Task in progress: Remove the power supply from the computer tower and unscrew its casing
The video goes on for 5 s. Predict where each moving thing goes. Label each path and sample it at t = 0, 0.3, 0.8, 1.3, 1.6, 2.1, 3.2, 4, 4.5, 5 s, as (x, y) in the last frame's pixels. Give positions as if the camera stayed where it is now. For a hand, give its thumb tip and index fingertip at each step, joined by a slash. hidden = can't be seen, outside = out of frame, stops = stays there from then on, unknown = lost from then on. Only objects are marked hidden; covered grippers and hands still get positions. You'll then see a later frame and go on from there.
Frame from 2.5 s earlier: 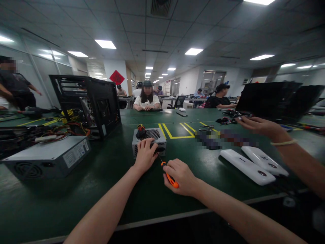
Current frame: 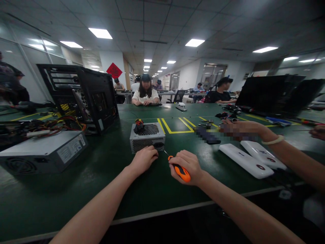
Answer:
orange and black screwdriver: (176, 167) (177, 168) (177, 170) (177, 174) (176, 167) (174, 166) (173, 163) (171, 167) (173, 163) (172, 166)
left hand: (156, 157)/(158, 158) (157, 152)/(157, 152) (159, 151)/(158, 150) (159, 151)/(160, 150) (158, 153)/(162, 149) (159, 153)/(162, 149) (161, 153)/(163, 149) (160, 153)/(163, 150) (157, 150)/(161, 145) (158, 145)/(160, 135)
right hand: (172, 167)/(171, 165) (173, 168)/(171, 166) (173, 171)/(170, 169) (171, 172)/(170, 170) (171, 166)/(171, 164) (170, 164)/(168, 161) (169, 163)/(167, 161) (168, 168)/(165, 164) (167, 166)/(167, 158) (167, 171)/(168, 164)

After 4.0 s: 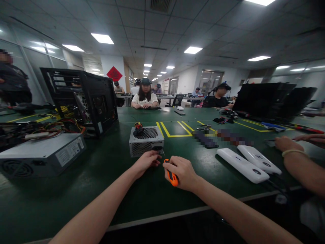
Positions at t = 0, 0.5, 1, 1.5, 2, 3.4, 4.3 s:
left hand: (158, 156)/(161, 154) (156, 153)/(160, 149) (157, 149)/(159, 139) (154, 151)/(155, 140) (157, 156)/(159, 152) (155, 149)/(158, 138) (152, 151)/(155, 140)

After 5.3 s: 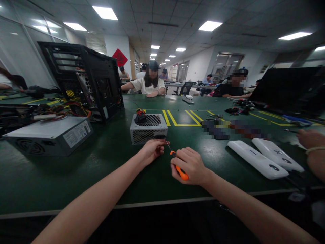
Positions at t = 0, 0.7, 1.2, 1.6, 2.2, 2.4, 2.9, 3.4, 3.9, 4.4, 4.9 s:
orange and black screwdriver: (177, 165) (175, 163) (175, 160) (173, 161) (175, 162) (181, 157) (179, 154) (179, 155) (178, 156) (177, 155) (176, 160)
left hand: (166, 143)/(168, 141) (166, 144)/(167, 141) (163, 142)/(165, 138) (162, 137)/(165, 125) (162, 137)/(166, 127) (161, 137)/(165, 126) (167, 146)/(168, 139) (164, 142)/(165, 139) (161, 141)/(163, 138) (163, 142)/(165, 138) (163, 144)/(164, 140)
right hand: (173, 166)/(173, 165) (171, 164)/(171, 160) (172, 162)/(172, 162) (167, 165)/(167, 158) (173, 165)/(172, 162) (177, 163)/(175, 160) (177, 157)/(175, 153) (177, 156)/(176, 154) (175, 158)/(174, 153) (173, 158)/(172, 153) (174, 163)/(172, 160)

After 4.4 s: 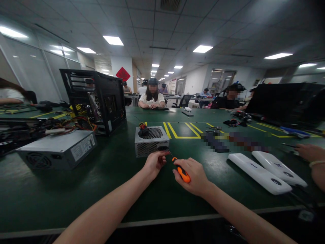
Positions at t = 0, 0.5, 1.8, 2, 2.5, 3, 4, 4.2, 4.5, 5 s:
orange and black screwdriver: (179, 169) (178, 174) (176, 177) (178, 176) (178, 173) (178, 175) (176, 176) (177, 177) stops
right hand: (176, 172)/(174, 166) (176, 176)/(174, 174) (174, 181)/(172, 177) (173, 179)/(172, 172) (173, 174)/(172, 170) (174, 177)/(173, 172) (173, 177)/(172, 174) (173, 179)/(172, 175) (174, 179)/(172, 176) (172, 182)/(172, 178)

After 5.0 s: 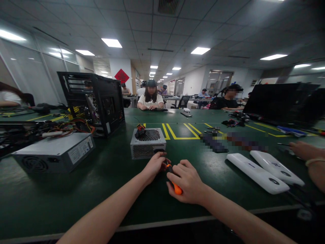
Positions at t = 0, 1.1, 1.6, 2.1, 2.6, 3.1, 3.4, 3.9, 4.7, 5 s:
right hand: (170, 184)/(170, 180) (170, 181)/(169, 177) (171, 178)/(170, 175) (172, 179)/(171, 176) (172, 181)/(170, 178) (172, 181)/(171, 178) (171, 178)/(170, 173) (171, 178)/(170, 173) (173, 179)/(171, 177) (171, 175)/(170, 171)

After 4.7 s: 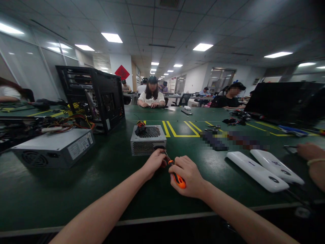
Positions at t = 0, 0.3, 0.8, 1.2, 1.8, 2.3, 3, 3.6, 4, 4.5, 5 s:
right hand: (173, 176)/(171, 174) (171, 172)/(170, 168) (171, 173)/(169, 169) (171, 174)/(169, 168) (173, 173)/(171, 172) (174, 172)/(174, 173) (176, 173)/(175, 173) (175, 170)/(175, 169) stops

